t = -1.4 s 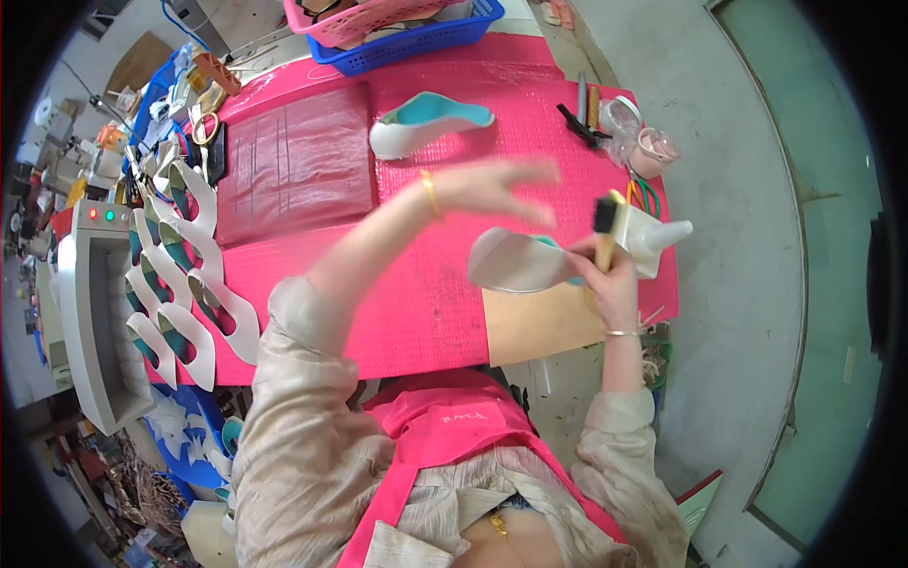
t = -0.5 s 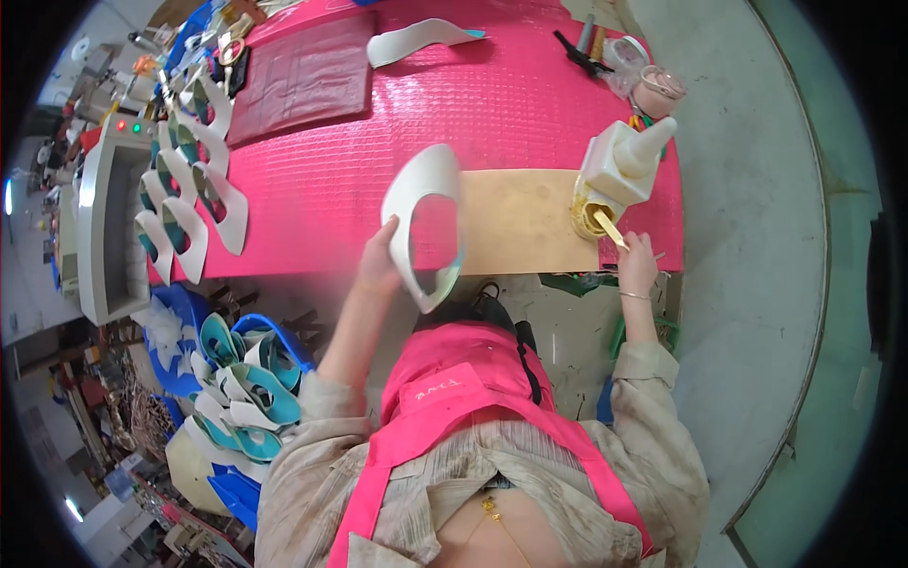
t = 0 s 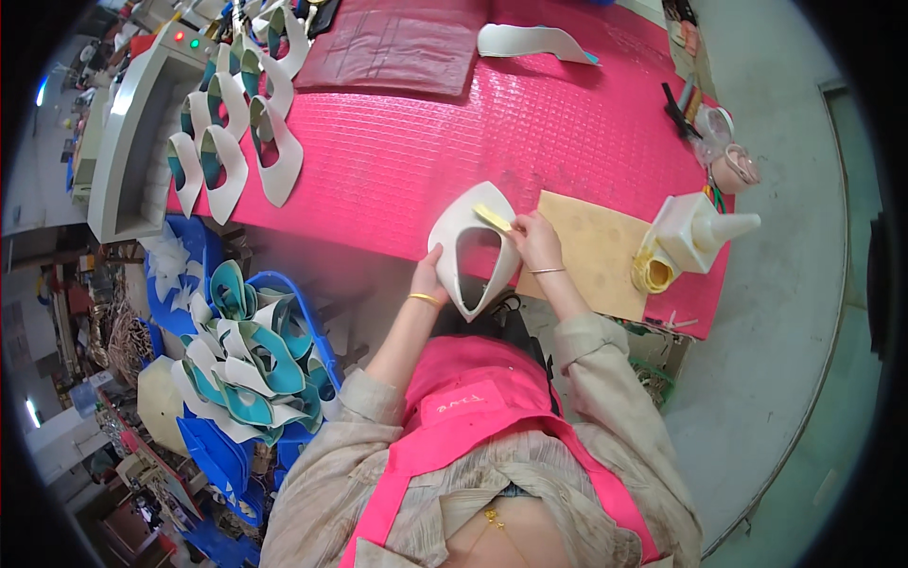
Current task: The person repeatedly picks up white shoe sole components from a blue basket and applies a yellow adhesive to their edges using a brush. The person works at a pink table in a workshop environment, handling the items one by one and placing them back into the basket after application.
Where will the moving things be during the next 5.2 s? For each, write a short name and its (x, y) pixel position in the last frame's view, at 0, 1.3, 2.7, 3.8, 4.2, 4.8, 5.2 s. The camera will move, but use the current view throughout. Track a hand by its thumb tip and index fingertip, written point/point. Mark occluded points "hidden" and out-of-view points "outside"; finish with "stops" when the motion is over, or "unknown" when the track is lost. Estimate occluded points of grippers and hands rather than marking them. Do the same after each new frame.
white shoe upper with teal lining: (475, 248) (454, 206) (498, 245) (485, 180) (469, 201) (490, 230) (449, 224)
yellow glue brush with black bristles: (497, 222) (530, 274) (557, 214) (539, 155) (527, 237) (515, 209) (482, 211)
left hand: (439, 243)/(455, 239) (418, 168)/(457, 177) (490, 218)/(507, 192) (429, 133)/(476, 142) (463, 215)/(479, 206) (460, 226)/(480, 215) (408, 206)/(429, 193)
right hand: (513, 230)/(518, 226) (565, 283)/(563, 265) (588, 231)/(590, 216) (545, 171)/(542, 162) (550, 247)/(562, 244) (531, 234)/(542, 231) (512, 229)/(524, 228)

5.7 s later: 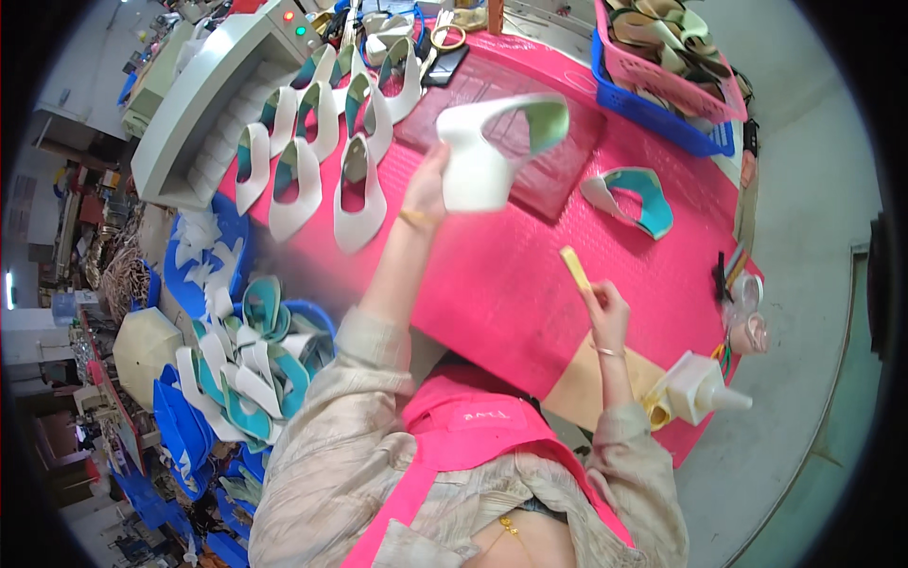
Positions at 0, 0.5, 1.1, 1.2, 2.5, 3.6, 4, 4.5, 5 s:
white shoe upper with teal lining: (494, 146) (437, 88) stops
white shoe upper with teal lining: (629, 200) (629, 200) (637, 224) (640, 227) (517, 350) (516, 339) (518, 326) (539, 369) (557, 370)
yellow glue brush with black bristles: (577, 273) (572, 282) (659, 435) (658, 437) (548, 343) (545, 435) (561, 417) (595, 396) (608, 379)
left hand: (442, 145)/(459, 139) (406, 115)/(406, 113) (640, 233)/(636, 232) (644, 235)/(639, 234) (491, 332)/(504, 330) (517, 296)/(534, 313) (506, 293)/(530, 303) (535, 381)/(554, 357) (549, 366)/(565, 342)
right hand: (582, 289)/(586, 290) (575, 295)/(579, 297) (646, 453)/(656, 449) (648, 455)/(657, 451) (558, 360)/(561, 352) (561, 449)/(562, 438) (582, 431)/(581, 424) (606, 418)/(614, 406) (623, 402)/(627, 394)

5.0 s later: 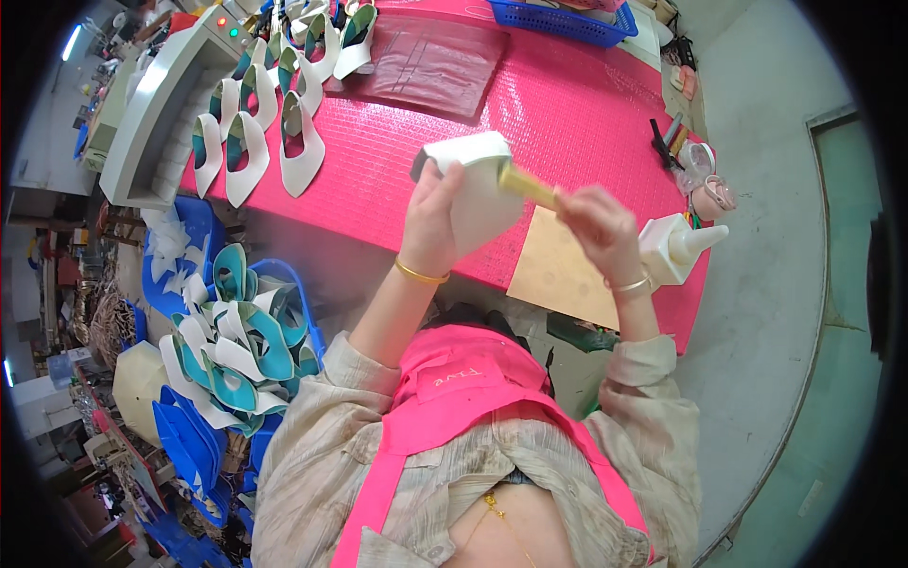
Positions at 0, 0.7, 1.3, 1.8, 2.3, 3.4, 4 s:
white shoe upper with teal lining: (475, 187) (456, 195) (456, 221) (465, 227) (461, 223) (353, 93) (353, 93)
yellow glue brush with black bristles: (533, 189) (499, 230) (497, 194) (491, 243) (489, 241) (479, 132) (539, 143)
left hand: (453, 164)/(468, 149) (421, 148)/(457, 143) (436, 217)/(451, 209) (429, 205)/(459, 203) (421, 221)/(434, 210) (327, 126)/(337, 125) (398, 276)/(408, 268)
right hand: (562, 215)/(559, 198) (523, 242)/(513, 233) (508, 224)/(507, 210) (514, 260)/(510, 244) (510, 264)/(507, 246) (483, 151)/(487, 137) (543, 163)/(534, 136)

